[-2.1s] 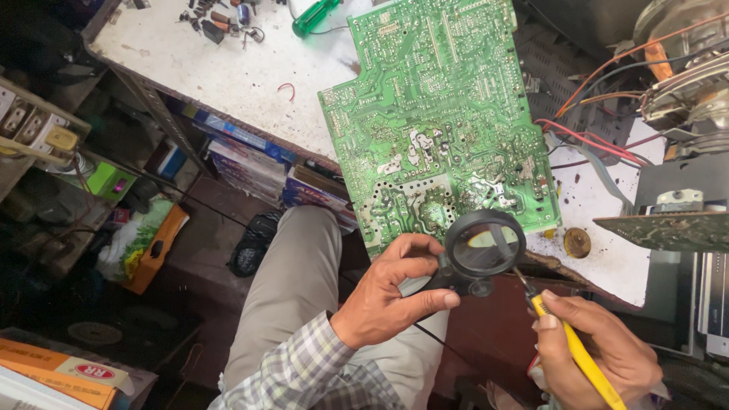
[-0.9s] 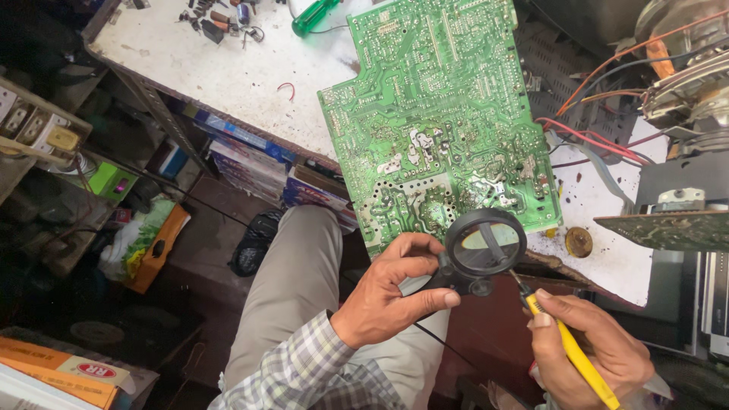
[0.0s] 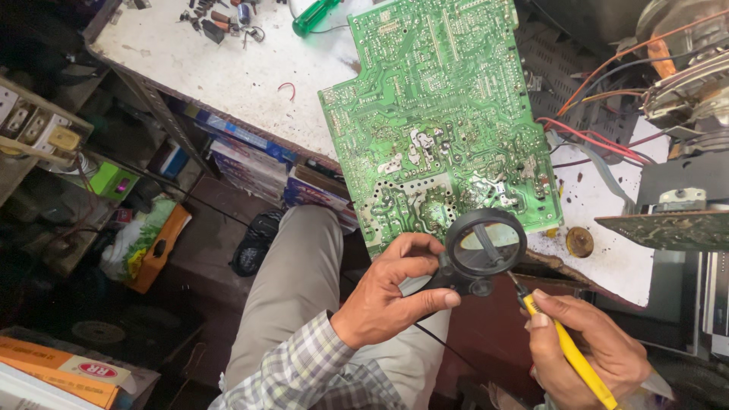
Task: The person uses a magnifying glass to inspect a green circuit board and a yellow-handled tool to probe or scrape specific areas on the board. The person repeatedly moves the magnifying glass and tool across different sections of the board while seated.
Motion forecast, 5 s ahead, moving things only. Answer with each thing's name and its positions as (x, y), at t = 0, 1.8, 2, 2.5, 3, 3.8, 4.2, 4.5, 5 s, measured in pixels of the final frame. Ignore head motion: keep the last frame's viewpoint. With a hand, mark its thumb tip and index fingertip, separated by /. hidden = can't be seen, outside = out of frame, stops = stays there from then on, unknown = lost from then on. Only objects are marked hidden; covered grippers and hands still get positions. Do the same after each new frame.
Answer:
black magnifying glass: (478, 252) (495, 259) (486, 255) (462, 247) (439, 239) (467, 259) (467, 260) (464, 259) (459, 259)
yellow-handled soldering iron: (557, 329) (604, 341) hidden hidden hidden (555, 334) (547, 342) (565, 342) (579, 271)
left hand: (453, 305)/(439, 284) (462, 313)/(456, 286) (453, 309)/(449, 287) unknown
right hand: (539, 317)/(541, 296) (563, 324)/(567, 308) (450, 244)/(449, 231) (368, 181)/(358, 179) (445, 209)/(430, 211) (560, 322)/(532, 335) (533, 326)/(536, 316) (558, 329)/(561, 310) (559, 247)/(574, 242)

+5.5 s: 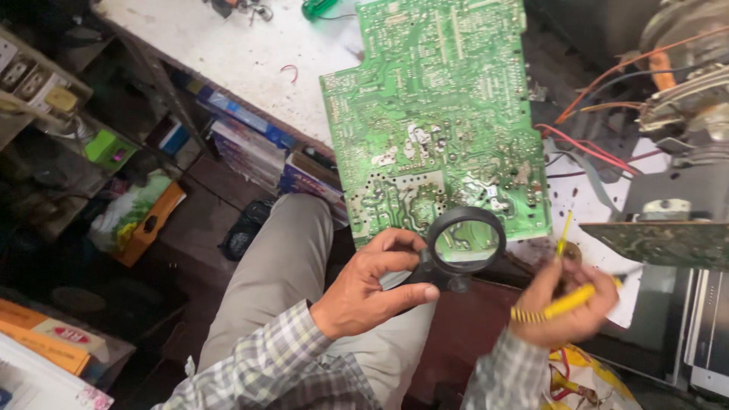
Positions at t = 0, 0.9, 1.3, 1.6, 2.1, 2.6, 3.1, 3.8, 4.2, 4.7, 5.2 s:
yellow-handled soldering iron: (575, 298) (513, 313) (513, 315) (510, 312) (526, 321) (523, 313) (524, 313) (522, 309) (524, 311) (519, 306) (582, 315)
thin yellow stick tool: (565, 232) (464, 248) (465, 247) (463, 246) (469, 247) (466, 247) (462, 249) (467, 249) (472, 248) (469, 246) (569, 252)
right hand: (560, 255)/(586, 268) (476, 275)/(520, 284) (476, 276)/(519, 287) (472, 275)/(516, 285) (490, 278)/(536, 292) (484, 277)/(529, 287) (488, 278)/(531, 288) (491, 273)/(528, 286) (493, 273)/(528, 287) (489, 270)/(523, 283) (585, 273)/(606, 297)

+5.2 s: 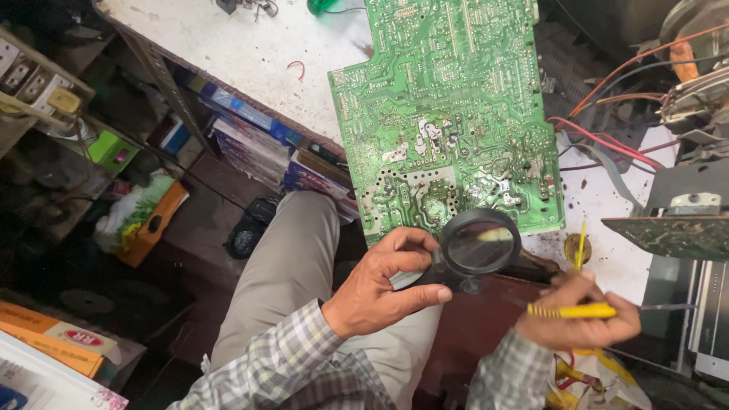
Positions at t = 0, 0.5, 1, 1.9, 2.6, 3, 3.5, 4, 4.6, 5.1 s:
yellow-handled soldering iron: (595, 310) (599, 304) (609, 344) (540, 341) (542, 338) (537, 331) (554, 324) (560, 318) (561, 319) (609, 339)
thin yellow stick tool: (581, 247) (552, 238) stops
left hand: (442, 299)/(431, 279) (445, 306)/(431, 281) (451, 309)/(436, 282) (450, 300)/(437, 281) (448, 298)/(439, 279) (449, 298)/(439, 281) (450, 299)/(437, 280) (448, 297)/(438, 279) (446, 296)/(435, 278) (452, 295)/(447, 278)
right hand: (596, 268)/(618, 291) (613, 275)/(618, 268) (653, 367)/(633, 342) (523, 318)/(528, 300) (525, 315)/(529, 299) (520, 311)/(524, 291) (532, 302)/(535, 282) (537, 288)/(541, 275) (538, 289)/(541, 274) (641, 336)/(615, 315)

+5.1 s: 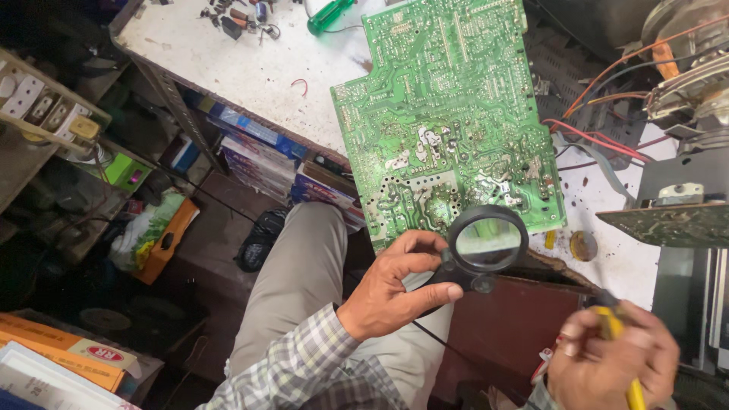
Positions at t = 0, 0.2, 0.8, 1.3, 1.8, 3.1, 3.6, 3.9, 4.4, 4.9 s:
black magnifying glass: (481, 247) (484, 250) (491, 259) stops
yellow-handled soldering iron: (615, 334) (626, 318) (565, 252) (600, 327) (540, 320) (523, 313) (519, 312) (515, 308) (538, 310) (523, 302)
thin yellow stick tool: (550, 238) (550, 238) (562, 253) (573, 266) (509, 265) (492, 258) (487, 258) (485, 259) (519, 255) (512, 256)
left hand: (454, 296)/(449, 279) (457, 299)/(446, 282) (464, 307)/(446, 287) stops
right hand: (646, 329)/(620, 310) (658, 335)/(630, 298) (552, 227)/(561, 231) (566, 290)/(604, 297) (504, 285)/(544, 289) (501, 285)/(530, 287) (501, 287)/(525, 287) (498, 283)/(521, 283) (515, 281)/(551, 286) (493, 282)/(536, 280)

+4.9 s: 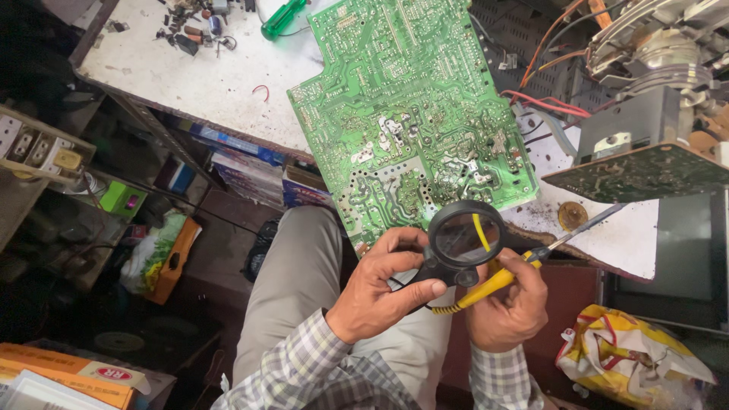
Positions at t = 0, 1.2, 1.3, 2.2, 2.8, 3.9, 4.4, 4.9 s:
yellow-handled soldering iron: (501, 279) (562, 228) (573, 255) (580, 350) (546, 320) (544, 315) stops
thin yellow stick tool: (483, 235) (532, 211) stops
left hand: (440, 293)/(436, 270) (440, 296)/(422, 277) stops
right hand: (471, 263)/(511, 256) (551, 209)/(568, 207) (575, 225)/(581, 218) (569, 324)/(567, 313) (537, 298)/(535, 289) (531, 292)/(532, 282) stops

